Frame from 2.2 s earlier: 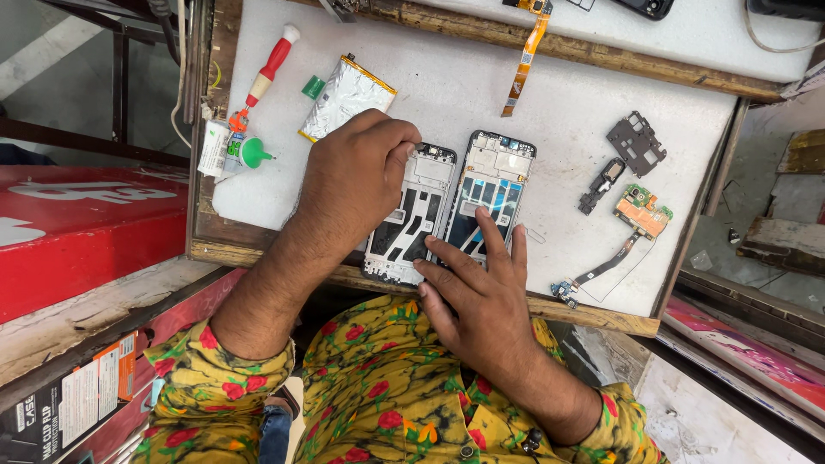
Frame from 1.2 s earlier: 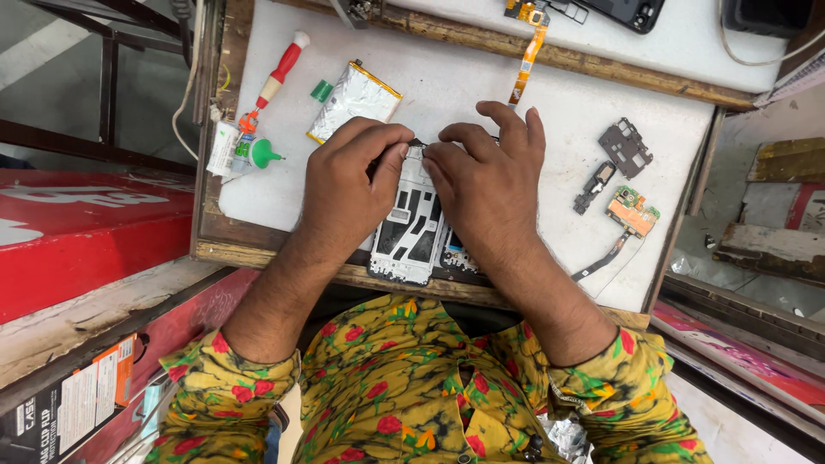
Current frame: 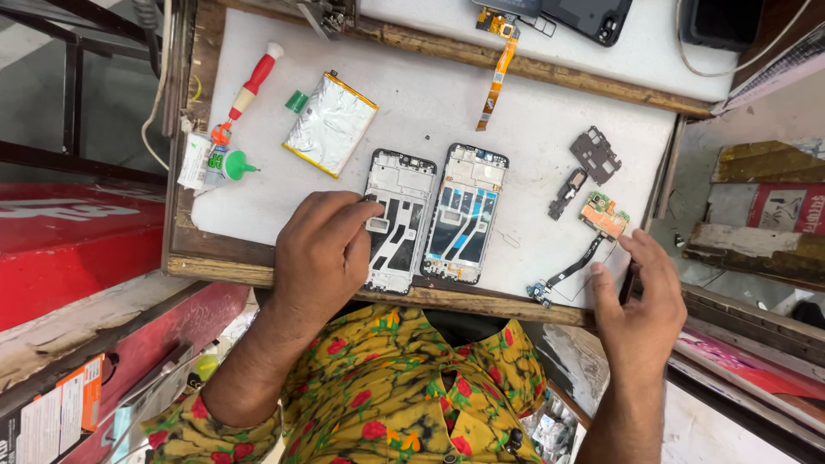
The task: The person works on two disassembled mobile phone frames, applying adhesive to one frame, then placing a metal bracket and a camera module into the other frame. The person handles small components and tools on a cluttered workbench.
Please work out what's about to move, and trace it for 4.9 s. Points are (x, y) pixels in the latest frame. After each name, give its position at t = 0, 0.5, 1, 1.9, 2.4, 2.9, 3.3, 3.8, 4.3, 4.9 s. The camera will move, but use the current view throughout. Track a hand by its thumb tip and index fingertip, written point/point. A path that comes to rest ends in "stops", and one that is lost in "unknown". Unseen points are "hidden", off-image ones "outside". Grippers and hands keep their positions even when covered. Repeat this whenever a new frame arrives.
phone frame with black patches: (396, 222) (396, 222) (396, 222) (396, 222) (393, 221) (401, 202) (401, 190) stops
green and copper motherboard: (603, 215) (615, 197) (626, 178) stops
charging board with black flex cable: (565, 275) (578, 267) (587, 258) (600, 244) stops
left hand: (358, 222)/(372, 203) (352, 223)/(368, 203) (343, 205)/(344, 174) (303, 197)/(298, 179) (364, 220)/(356, 207) (376, 208)/(371, 182) (375, 204)/(380, 176) (443, 238)/(434, 191) (472, 296)/(465, 253) (469, 281)/(470, 223)
right hand: (604, 264)/(626, 241) (607, 215)/(629, 190) (577, 228)/(575, 228) outside/(457, 462) (509, 280)/(498, 266) (507, 274)/(497, 259) (509, 264)/(507, 250) (508, 264)/(510, 246) (540, 237)/(563, 202) (483, 239)/(524, 174)

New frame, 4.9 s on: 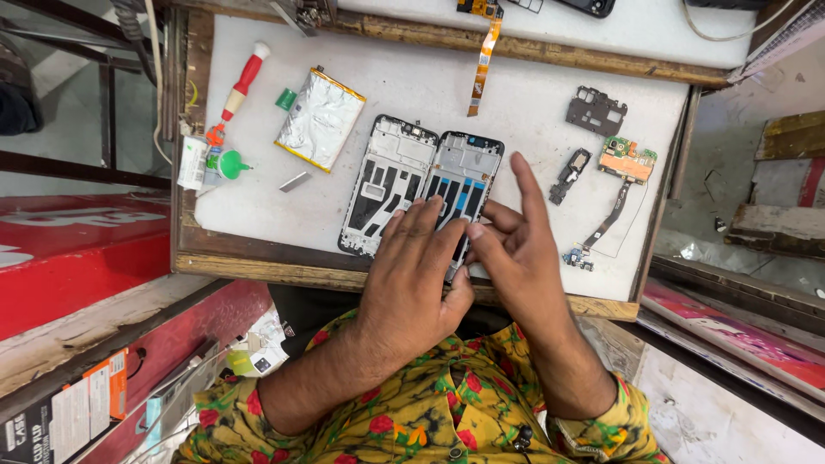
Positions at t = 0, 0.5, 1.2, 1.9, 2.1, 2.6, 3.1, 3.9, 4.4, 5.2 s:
phone frame with blue adhesive strips: (458, 200) (468, 216) (470, 211) (472, 216) (473, 216) (476, 218) (476, 221) (474, 215) (466, 212) (476, 190)
left hand: (462, 272)/(458, 213) (438, 211)/(446, 195) (446, 217)/(448, 204) (446, 224)/(444, 219) (445, 228)/(449, 221) (455, 237)/(446, 232) (457, 247)/(452, 241) (450, 241)/(445, 233) (437, 201)/(435, 198) (481, 285)/(470, 206)
right hand: (476, 229)/(516, 163) (488, 210)/(474, 173) (489, 208)/(481, 173) (488, 215)/(484, 176) (491, 218)/(484, 179) (491, 221)/(488, 179) (493, 225)/(484, 186) (492, 222)/(488, 181) (489, 225)/(499, 187) (499, 219)/(514, 178)

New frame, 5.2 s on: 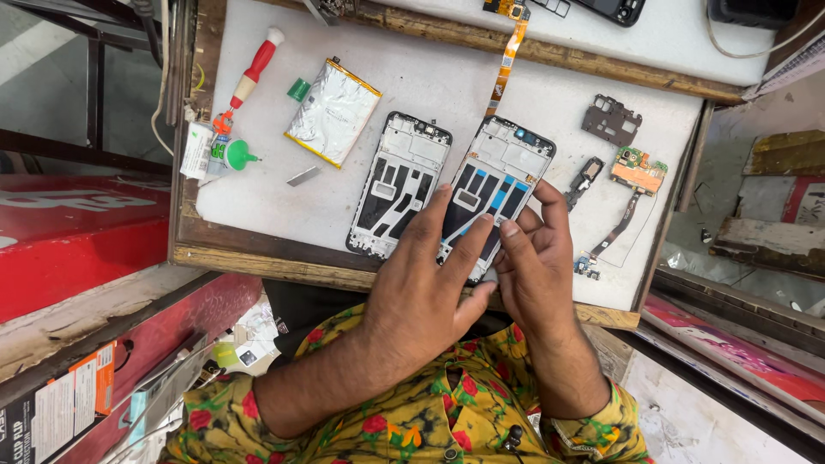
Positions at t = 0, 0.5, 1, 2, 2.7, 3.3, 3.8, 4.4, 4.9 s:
phone frame with blue adhesive strips: (494, 196) (514, 192) (509, 173) (498, 179) (498, 179) (524, 177) (515, 175) stops
green and copper motherboard: (638, 170) (638, 170) (638, 170) (638, 170) (638, 170) (638, 170) (638, 170) (638, 170) (619, 180)
SIM ejector pin: hidden (531, 228) (521, 233) hidden (289, 205) stops
left hand: (491, 292)/(488, 212) (488, 276)/(495, 206) (498, 254)/(507, 200) (269, 199)/(250, 177) (432, 238)/(443, 208) (476, 262)/(483, 240) (494, 272)/(504, 256) (574, 263)/(581, 245) (567, 262)/(576, 245)
right hand: (511, 224)/(527, 183) (561, 244)/(568, 224) (524, 244)/(534, 233) outside unknown

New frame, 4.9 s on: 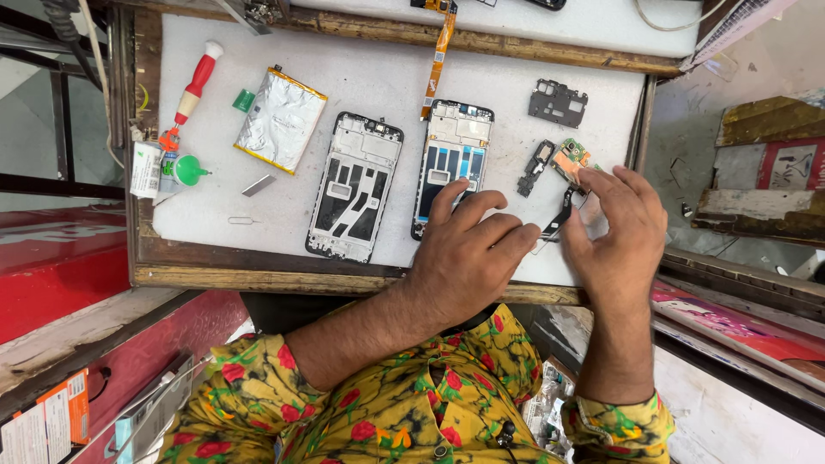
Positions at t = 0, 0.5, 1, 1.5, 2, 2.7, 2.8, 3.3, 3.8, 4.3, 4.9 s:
charging board with black flex cable: (557, 222) (567, 215) (412, 179) (460, 194) (456, 204) (454, 204) (452, 204) (447, 214) (448, 220) (450, 220) (445, 215)
left hand: (524, 248)/(531, 230) (537, 242)/(543, 220) (404, 233)/(395, 223) (429, 250)/(430, 241) (428, 250)/(433, 237) (427, 249)/(425, 225) (426, 249)/(424, 226) (427, 248)/(432, 222) (431, 245)/(430, 222) (425, 248)/(429, 225) (418, 268)/(422, 233)
right hand: (578, 209)/(586, 177) (589, 186)/(592, 179) (505, 248)/(502, 237) (484, 245)/(480, 228) (473, 248)/(470, 231) (466, 246)/(466, 231) (464, 246)/(465, 231) (461, 248)/(463, 234) (459, 247)/(462, 234) (456, 246)/(469, 229) (459, 246)/(454, 229)

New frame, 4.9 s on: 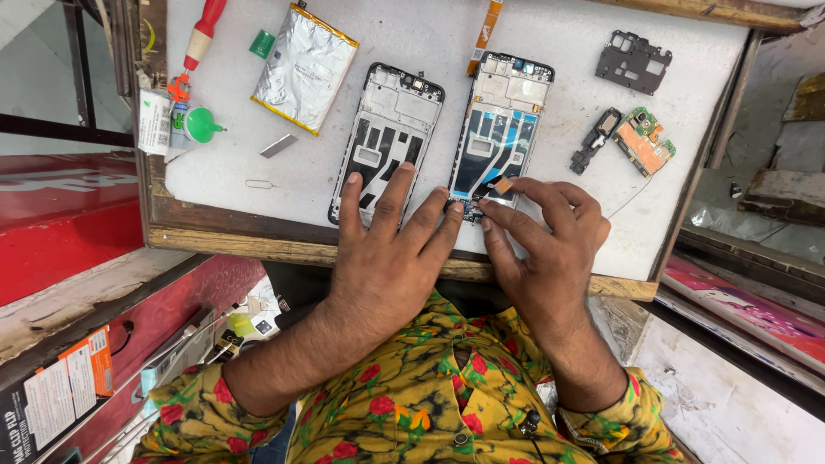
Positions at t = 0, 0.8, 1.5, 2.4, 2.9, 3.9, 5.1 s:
phone frame with blue adhesive strips: (500, 137) (500, 137) (500, 137) (500, 137) (501, 151) (544, 192) (547, 123)
charging board with black flex cable: (482, 192) (487, 186) (488, 188) (487, 188) (490, 190) (495, 281) (494, 200)
left hand: (443, 246)/(451, 208) (451, 244)/(460, 210) (453, 241)/(461, 208) (455, 227)/(463, 202) (472, 240)/(462, 203) (492, 257)/(493, 224) (485, 229)/(503, 205)
right hand: (489, 225)/(486, 206) (494, 245)/(487, 221) (496, 242)/(492, 219) (521, 244)/(517, 218) (530, 245)/(569, 179) (513, 263)/(529, 236) (534, 228)/(538, 172)

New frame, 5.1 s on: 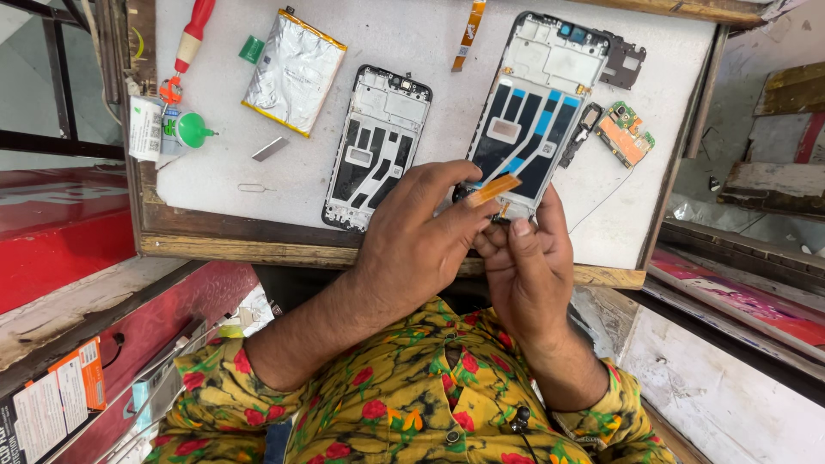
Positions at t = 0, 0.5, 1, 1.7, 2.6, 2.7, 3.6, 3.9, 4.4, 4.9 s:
phone frame with blue adhesive strips: (532, 119) (528, 114) (524, 115) (512, 120) (534, 124) (540, 125) (565, 146) (567, 144) (511, 132) (489, 129)
charging board with black flex cable: (485, 196) (498, 175) (497, 176) (502, 180) (505, 202) (509, 214) (521, 218) (522, 218) (483, 196) (472, 182)
left hand: (477, 224)/(493, 199) (468, 223)/(484, 197) (461, 228)/(475, 201) (468, 241)/(478, 213) (462, 224)/(458, 175) (465, 221)/(464, 178) (476, 225)/(476, 195) (474, 227)/(474, 200) (452, 213)/(451, 189) (446, 204)/(434, 152)
right hand: (525, 221)/(526, 168) (520, 216)/(522, 165) (517, 217)/(521, 164) (516, 216)/(513, 166) (512, 219)/(523, 175) (512, 224)/(527, 176) (498, 222)/(524, 181) (497, 223)/(524, 182) (561, 231)/(580, 184) (660, 203)/(657, 195)

